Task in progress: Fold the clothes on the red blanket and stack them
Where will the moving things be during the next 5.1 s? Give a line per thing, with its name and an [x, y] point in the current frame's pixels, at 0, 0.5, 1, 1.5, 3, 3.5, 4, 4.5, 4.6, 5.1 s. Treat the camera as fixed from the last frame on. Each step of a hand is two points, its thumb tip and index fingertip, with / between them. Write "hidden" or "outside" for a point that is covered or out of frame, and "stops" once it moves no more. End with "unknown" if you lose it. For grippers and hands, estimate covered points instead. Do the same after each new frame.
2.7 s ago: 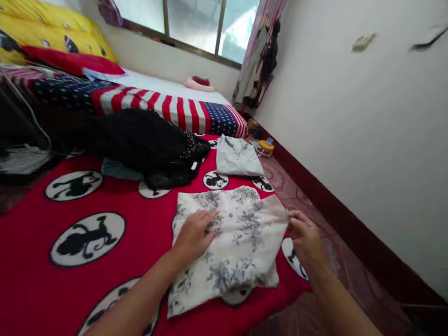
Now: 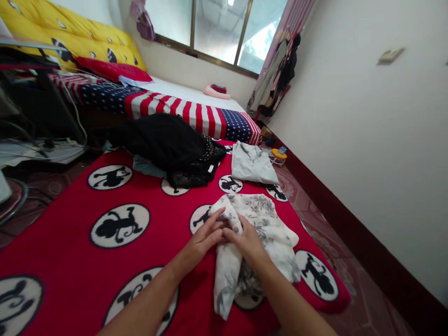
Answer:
white floral blouse: [255, 238] [292, 228] [289, 198] [275, 123] [257, 162] [251, 162] [256, 162] stops
left hand: [224, 231]/[227, 209] [232, 239]/[230, 213] [216, 231]/[216, 212] [212, 229]/[216, 215] [215, 232]/[222, 228] stops
right hand: [220, 231]/[223, 216] [304, 204]/[300, 202] [319, 162]/[315, 161] [293, 123]/[295, 120] [232, 165]/[239, 159] [252, 151]/[257, 152] [245, 170]/[251, 164] [215, 193]/[216, 183] stops

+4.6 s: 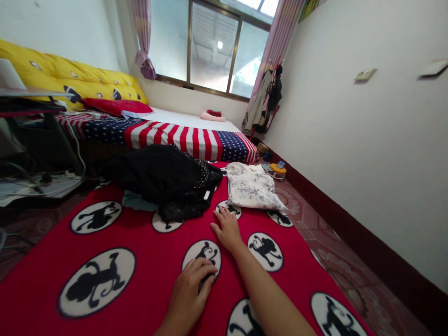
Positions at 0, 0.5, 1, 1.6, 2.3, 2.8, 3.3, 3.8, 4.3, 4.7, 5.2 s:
black top with polka-dot sleeves: [158, 171] [158, 171] [158, 171] [158, 171] [158, 171] [158, 171] [158, 171] [166, 170] [165, 170] [161, 175] [160, 227]
left hand: [212, 275]/[219, 274] [212, 275]/[219, 274] [213, 276]/[220, 275] [213, 277]/[220, 275] [213, 276]/[221, 274] [213, 282]/[222, 278] [176, 192]/[178, 173] [172, 183]/[162, 162] [171, 184]/[160, 165] [163, 192]/[155, 185] [140, 281]/[156, 273]

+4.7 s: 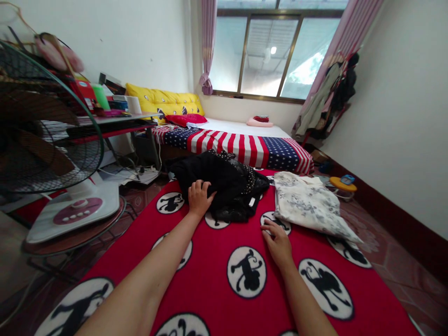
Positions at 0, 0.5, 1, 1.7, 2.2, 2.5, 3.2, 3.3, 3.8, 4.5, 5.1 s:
black top with polka-dot sleeves: [216, 177] [213, 222] [217, 245] [220, 264] [218, 262] [216, 260] [225, 250] [224, 253] [220, 256] [222, 266] [197, 263]
left hand: [215, 192]/[210, 185] [195, 263]/[207, 262] [207, 224]/[204, 206] [209, 265]/[205, 254] [189, 259]/[181, 262] [186, 253]/[178, 259] [155, 242]/[146, 243] [153, 239]/[145, 239] [178, 242]/[173, 227] [170, 258]/[171, 231] [121, 244]/[143, 213]
right hand: [264, 231]/[260, 229] [264, 231]/[260, 229] [263, 230]/[260, 229] [245, 237]/[250, 218] [286, 229]/[283, 230] [272, 228]/[277, 219] [303, 232]/[312, 229] [317, 233]/[330, 232] [269, 234]/[284, 216] [287, 255]/[290, 258] [283, 246]/[280, 237]

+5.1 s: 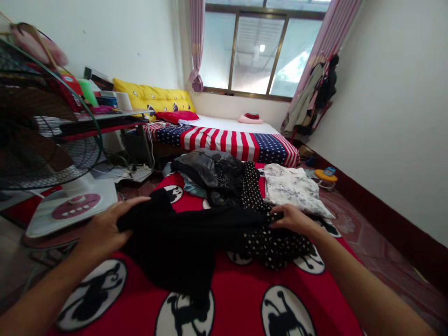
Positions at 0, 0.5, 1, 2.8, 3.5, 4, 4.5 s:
black top with polka-dot sleeves: [199, 238] [218, 252] [214, 273] [213, 267] [204, 266] [213, 269] [204, 245]
left hand: [132, 224]/[149, 199] [118, 266]/[147, 253] [197, 219]/[201, 216] [197, 216]/[192, 210] [158, 234]/[148, 237] [136, 258]/[136, 251] [156, 186]/[152, 170]
right hand: [271, 223]/[269, 216] [325, 293]/[313, 289] [273, 209]/[274, 207] unknown

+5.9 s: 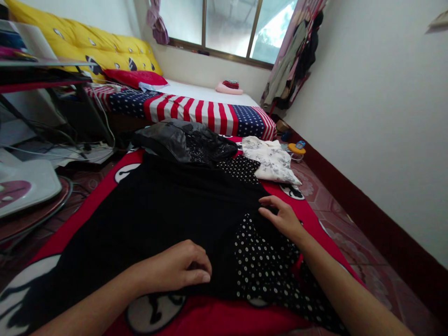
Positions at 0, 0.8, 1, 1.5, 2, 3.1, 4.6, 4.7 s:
black top with polka-dot sleeves: [186, 219] [194, 224] [202, 228] [188, 231] [185, 243] [197, 222] [182, 225] [182, 224]
left hand: [210, 280]/[214, 282] [94, 260]/[86, 229] [81, 279]/[68, 251] [22, 274]/[45, 248] [14, 270]/[22, 241] [141, 173]/[136, 168] [144, 141]/[135, 126] [143, 148]/[135, 131]
right hand: [260, 209]/[259, 200] [239, 259]/[235, 253] [246, 306]/[222, 281] [254, 260]/[241, 251] [246, 291]/[227, 285] [234, 164]/[231, 156] [244, 131]/[251, 121] [242, 141]/[248, 131]

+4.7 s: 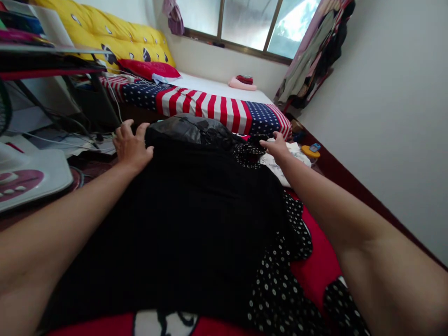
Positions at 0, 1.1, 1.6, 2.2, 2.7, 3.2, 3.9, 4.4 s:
black top with polka-dot sleeves: [193, 229] [203, 224] [200, 219] [207, 195] [205, 198] [203, 195] [207, 193] [206, 192]
right hand: [261, 143]/[268, 132] [319, 315]/[308, 295] [405, 332]/[391, 335] [284, 224]/[288, 229] [295, 238]/[299, 239] [241, 210]/[238, 208] [275, 253]/[273, 237] [288, 250]/[271, 235]

